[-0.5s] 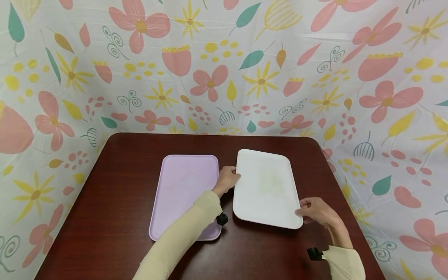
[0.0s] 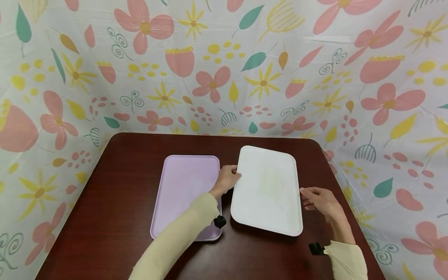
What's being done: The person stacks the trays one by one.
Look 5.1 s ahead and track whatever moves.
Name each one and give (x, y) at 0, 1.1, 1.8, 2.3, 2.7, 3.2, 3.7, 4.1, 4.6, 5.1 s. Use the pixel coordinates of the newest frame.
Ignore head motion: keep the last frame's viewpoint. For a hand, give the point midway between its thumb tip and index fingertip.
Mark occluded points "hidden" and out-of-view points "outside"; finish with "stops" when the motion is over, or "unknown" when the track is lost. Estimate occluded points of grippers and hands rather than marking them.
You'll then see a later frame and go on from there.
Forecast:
white plastic tray: (267, 188) (258, 191) (246, 189) (233, 188) (222, 188) (211, 187) (200, 189) (196, 190) (194, 191) (192, 192)
left hand: (248, 171) (239, 172) (227, 170) (212, 170) (200, 170) (188, 170) (178, 173) (174, 175) (172, 178) (172, 180)
right hand: (309, 191) (294, 184) (283, 181) (271, 179) (261, 178) (250, 178) (239, 179) (235, 179) (233, 180) (231, 182)

